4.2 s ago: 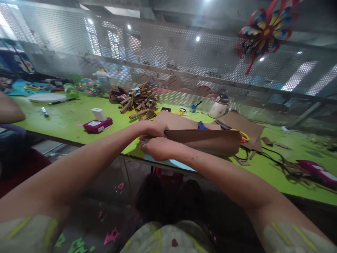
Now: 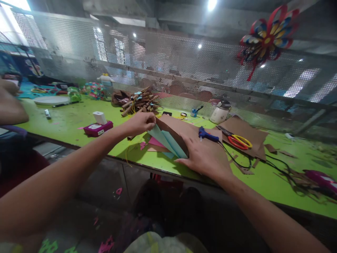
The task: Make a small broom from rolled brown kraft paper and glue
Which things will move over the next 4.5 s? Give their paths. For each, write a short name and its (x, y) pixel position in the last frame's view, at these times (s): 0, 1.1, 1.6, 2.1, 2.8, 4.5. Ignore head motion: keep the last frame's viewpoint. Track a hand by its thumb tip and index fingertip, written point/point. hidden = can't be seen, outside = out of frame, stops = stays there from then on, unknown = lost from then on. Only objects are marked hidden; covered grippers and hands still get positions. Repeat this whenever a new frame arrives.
stack of large brown kraft paper sheets: (192, 138) (198, 139) (199, 139) (198, 137) (200, 148) (191, 142)
large light blue paper sheets: (167, 141) (172, 134) (172, 134) (177, 132) (167, 131) (160, 141)
small light blue paper piece: (169, 155) (169, 155) (169, 155) (169, 155) (169, 155) (168, 169)
right hand: (178, 159)/(181, 136) (188, 151)/(186, 141) (189, 150)/(187, 141) (191, 149)/(191, 138) (178, 155)/(173, 143) (168, 152)/(170, 153)

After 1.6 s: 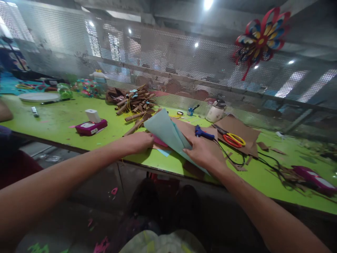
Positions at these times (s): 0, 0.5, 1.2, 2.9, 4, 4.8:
stack of large brown kraft paper sheets: (195, 138) (194, 136) (196, 146) (187, 141) (192, 142) (192, 142)
large light blue paper sheets: (168, 133) (173, 131) (163, 131) (156, 140) (150, 169) (150, 169)
small light blue paper piece: (163, 152) (163, 152) (163, 152) (164, 168) (189, 127) (194, 132)
left hand: (150, 145)/(152, 146) (157, 131)/(159, 132) (157, 133)/(157, 132) (153, 176)/(164, 174) (186, 126)/(186, 128) (192, 133)/(190, 132)
right hand: (185, 149)/(183, 140) (188, 148)/(187, 137) (174, 154)/(169, 142) (164, 151)/(167, 152) (191, 144)/(191, 151) unknown

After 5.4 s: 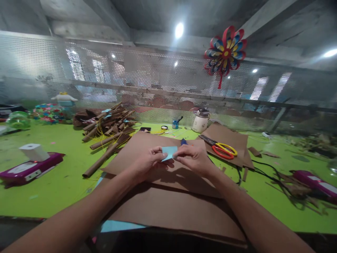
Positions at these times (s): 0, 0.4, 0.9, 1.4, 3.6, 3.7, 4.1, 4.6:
small light blue paper piece: (169, 153) (171, 152) (171, 154) (174, 159) (172, 155) stops
left hand: (168, 154)/(170, 155) (167, 148)/(175, 157) (173, 157)/(173, 160) (176, 160)/(174, 164) (174, 159)/(173, 162) stops
right hand: (178, 160)/(173, 159) (178, 154)/(178, 157) (176, 156)/(176, 150) (185, 144)/(184, 154) unknown

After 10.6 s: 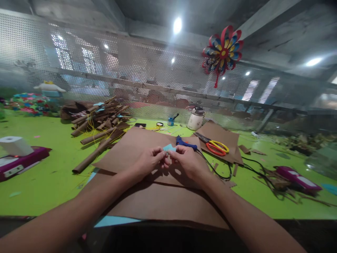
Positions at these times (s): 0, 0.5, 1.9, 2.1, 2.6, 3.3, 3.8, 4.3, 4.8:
small light blue paper piece: (169, 148) (169, 149) (168, 151) (167, 152) (168, 152) (169, 152) (169, 153) (169, 154) (168, 156)
left hand: (169, 153)/(168, 159) (169, 154)/(167, 158) (164, 155)/(164, 158) (165, 155)/(165, 159) (168, 155)/(170, 162) (171, 157)/(173, 163) (173, 159)/(172, 163) (169, 159)/(170, 162) (171, 158)/(169, 166)
right hand: (170, 152)/(172, 157) (170, 152)/(172, 157) (172, 158)/(169, 153) (173, 159)/(169, 153) (173, 152)/(173, 151) (171, 153)/(173, 151) stops

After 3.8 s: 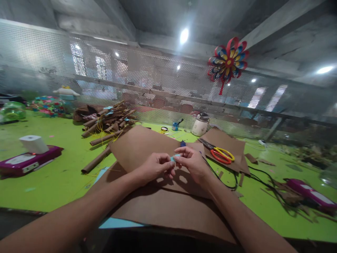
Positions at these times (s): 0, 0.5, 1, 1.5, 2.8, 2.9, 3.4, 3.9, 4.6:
left hand: (177, 164)/(177, 168) (174, 164)/(175, 167) (176, 163)/(174, 171) (174, 164)/(172, 170) (172, 158)/(171, 162) (172, 159)/(171, 162) (171, 159)/(171, 160) (172, 159)/(170, 165) (173, 159)/(170, 166)
right hand: (176, 158)/(176, 153) (176, 157)/(177, 153) (177, 156)/(176, 154) (174, 160)/(175, 161) (175, 160)/(172, 158) (175, 160)/(172, 159) (175, 160)/(172, 160) (174, 163)/(172, 163) (174, 158)/(174, 163)

